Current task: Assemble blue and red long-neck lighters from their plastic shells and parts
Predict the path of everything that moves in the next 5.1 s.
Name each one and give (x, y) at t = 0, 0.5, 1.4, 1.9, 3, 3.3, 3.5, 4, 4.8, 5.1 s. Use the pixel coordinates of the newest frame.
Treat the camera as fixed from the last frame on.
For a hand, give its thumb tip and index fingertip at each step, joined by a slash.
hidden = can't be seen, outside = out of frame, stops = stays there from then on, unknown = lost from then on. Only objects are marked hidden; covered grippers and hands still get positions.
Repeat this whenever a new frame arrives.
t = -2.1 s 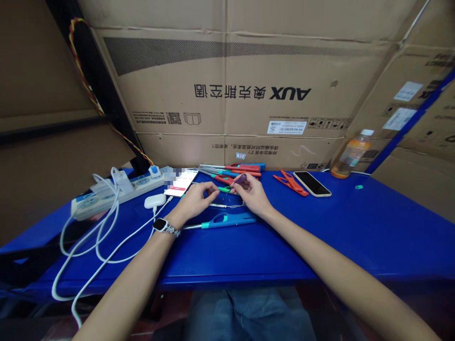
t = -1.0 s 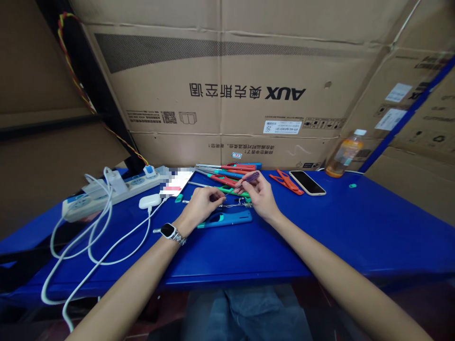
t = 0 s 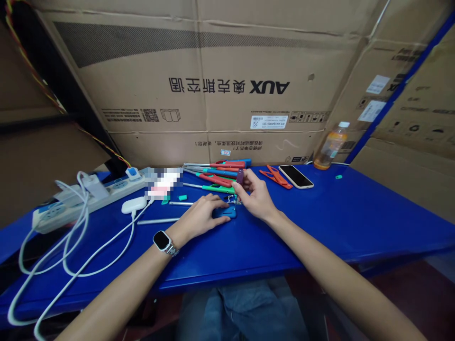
left hand: (231, 218)/(231, 208) (231, 219)/(231, 209) (230, 220)/(231, 210) (246, 174)/(238, 177) (240, 174)/(238, 172) (240, 175)/(242, 178) (239, 175)/(244, 174) (237, 174)/(243, 177) (229, 215)/(229, 206) (231, 215)/(231, 209)
right hand: (231, 185)/(236, 185) (229, 187)/(234, 189) (226, 190)/(235, 192) (225, 190)/(231, 188) (229, 190)/(238, 190) (230, 189)/(227, 186) (230, 190)/(231, 190) (233, 187)/(230, 188) (239, 171)/(225, 179) (225, 179)/(241, 182)

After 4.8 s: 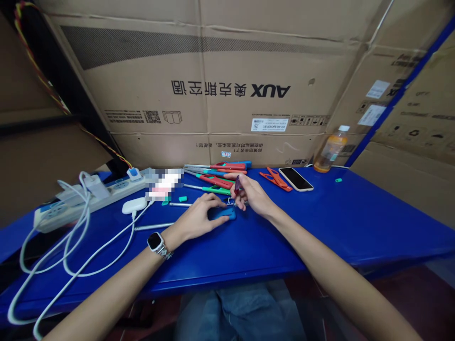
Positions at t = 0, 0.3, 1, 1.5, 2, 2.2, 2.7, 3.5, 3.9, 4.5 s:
purple-handled screwdriver: (238, 188) (238, 184) (237, 184) (239, 183) (237, 185) (239, 186) (250, 194) (253, 202) stops
blue long-neck lighter: (219, 214) (217, 215) (217, 215) (217, 215) (217, 216) (216, 216) (219, 215) (228, 194) (224, 162) (224, 170)
left hand: (228, 216)/(228, 207) (230, 216)/(230, 210) (230, 217)/(231, 210) (230, 217)/(230, 210) (230, 217)/(230, 210) (230, 217)/(230, 210) (227, 220)/(225, 207) (229, 200)/(234, 189) (210, 167)/(221, 162) (209, 175)/(218, 170)
right hand: (238, 172)/(224, 180) (224, 181)/(241, 183) (220, 181)/(238, 180) (225, 178)/(237, 182) (231, 183)/(236, 182) (228, 186)/(238, 183) (243, 188)/(250, 199) (233, 203)/(227, 188) (235, 169)/(235, 165) (234, 172)/(233, 167)

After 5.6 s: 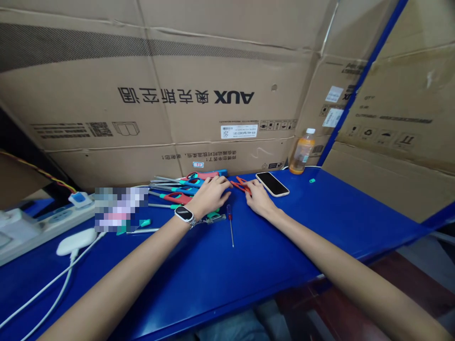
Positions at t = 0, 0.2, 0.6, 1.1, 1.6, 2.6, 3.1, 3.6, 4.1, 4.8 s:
red lighter shell half: (242, 185) (242, 182) (189, 223) (194, 233) (194, 233) (188, 226) (191, 229) (189, 227) (185, 217) (173, 218)
red lighter shell half: (240, 188) (240, 185) (177, 233) (183, 251) stops
left hand: (230, 192)/(231, 190) (215, 201)/(218, 199) (155, 207)/(170, 191) (176, 203)/(187, 192) (171, 203)/(182, 199) (176, 221)/(184, 221) (173, 220)/(182, 223) (173, 218)/(182, 219) (169, 211)/(176, 211) (170, 221)/(171, 212)
right hand: (248, 191)/(242, 186) (248, 189)/(240, 182) (205, 235)/(187, 236) (195, 213)/(192, 206) (197, 201)/(196, 197) (199, 218)/(197, 220) (191, 199)/(197, 195) (196, 201)/(202, 200) (193, 223)/(190, 211) (199, 247)/(203, 235)

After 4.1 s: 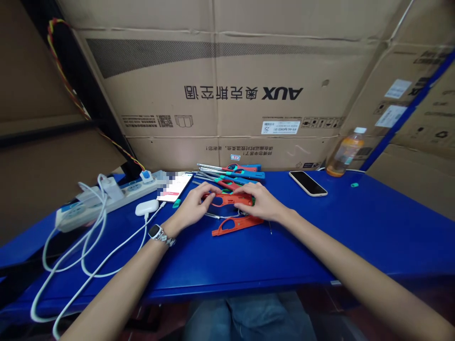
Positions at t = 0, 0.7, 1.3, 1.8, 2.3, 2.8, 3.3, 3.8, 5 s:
lighter inner mechanism with wires: (224, 216) (224, 216) (224, 216) (224, 216) (236, 214) (232, 204) (223, 206) (229, 208) (225, 212)
red lighter shell half: (232, 200) (223, 199) (226, 205) (226, 208) stops
red lighter shell half: (238, 224) (237, 225) (243, 193) (232, 191) (223, 203) stops
left hand: (217, 193)/(220, 195) (216, 202)/(215, 195) (218, 208)/(217, 203) (219, 217)/(214, 205) (219, 218)/(218, 219) (216, 207)/(219, 207) (216, 214)/(214, 205) (227, 221)/(224, 212) (229, 219)/(221, 225)
right hand: (235, 207)/(233, 196) (241, 228)/(244, 219) (244, 198)/(248, 193) (234, 192)/(234, 187) (247, 218)/(244, 210) (243, 205)/(238, 204) (230, 209)/(235, 212) (236, 213)/(237, 212) (233, 214)/(229, 210)

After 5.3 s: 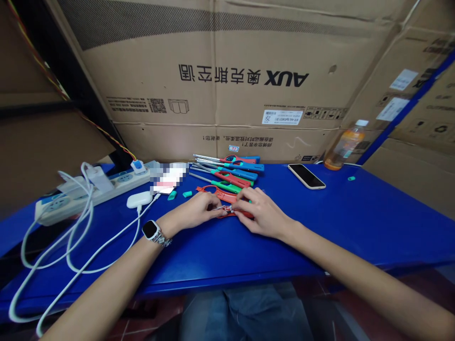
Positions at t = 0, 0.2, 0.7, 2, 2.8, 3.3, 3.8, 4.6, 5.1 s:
lighter inner mechanism with wires: (229, 209) (228, 207) (229, 207) (230, 206) (232, 209) (236, 207) (237, 207) stops
left hand: (229, 211)/(217, 218) (228, 210)/(217, 215) (227, 209)/(220, 215) (227, 211)/(231, 215) (227, 213)/(227, 220) (229, 214)/(235, 217) (230, 213)/(233, 220) (231, 221)/(233, 222) (238, 206)/(233, 205)
right hand: (237, 211)/(231, 210) (236, 219)/(229, 215) (237, 217)/(230, 214) (235, 211)/(231, 213) (241, 213)/(234, 212) (244, 212)/(240, 205) (240, 214)/(240, 209) (240, 206)/(240, 207) (248, 207)/(247, 211)

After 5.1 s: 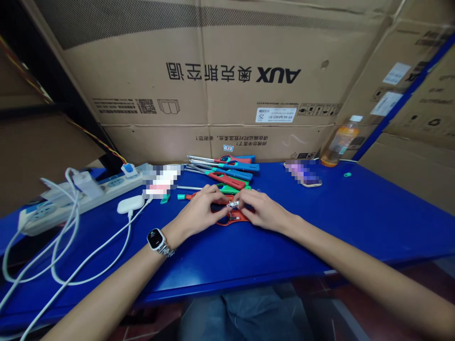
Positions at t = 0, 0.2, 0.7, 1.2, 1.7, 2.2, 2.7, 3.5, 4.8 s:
lighter inner mechanism with wires: (232, 205) (232, 203) (233, 203) (235, 207) (237, 210) (236, 211) (238, 209) (236, 211) (220, 212)
red lighter shell half: (233, 216) (233, 216) (233, 216) (233, 216) (233, 214) (233, 215) (236, 214) (238, 215) (223, 216)
left hand: (233, 208)/(228, 207) (233, 206)/(229, 209) (231, 207)/(230, 207) (235, 210)/(231, 210) (231, 222)/(230, 212) (231, 222)/(229, 213) (231, 220)/(235, 212) (230, 221)/(234, 216) (204, 218)/(211, 215)
right hand: (243, 208)/(242, 213) (243, 207)/(241, 211) (241, 208)/(242, 211) (243, 209)/(238, 208) (245, 212)/(238, 211) (245, 212)/(236, 213) (244, 213)/(238, 209) (248, 211)/(247, 215) (235, 206)/(229, 207)

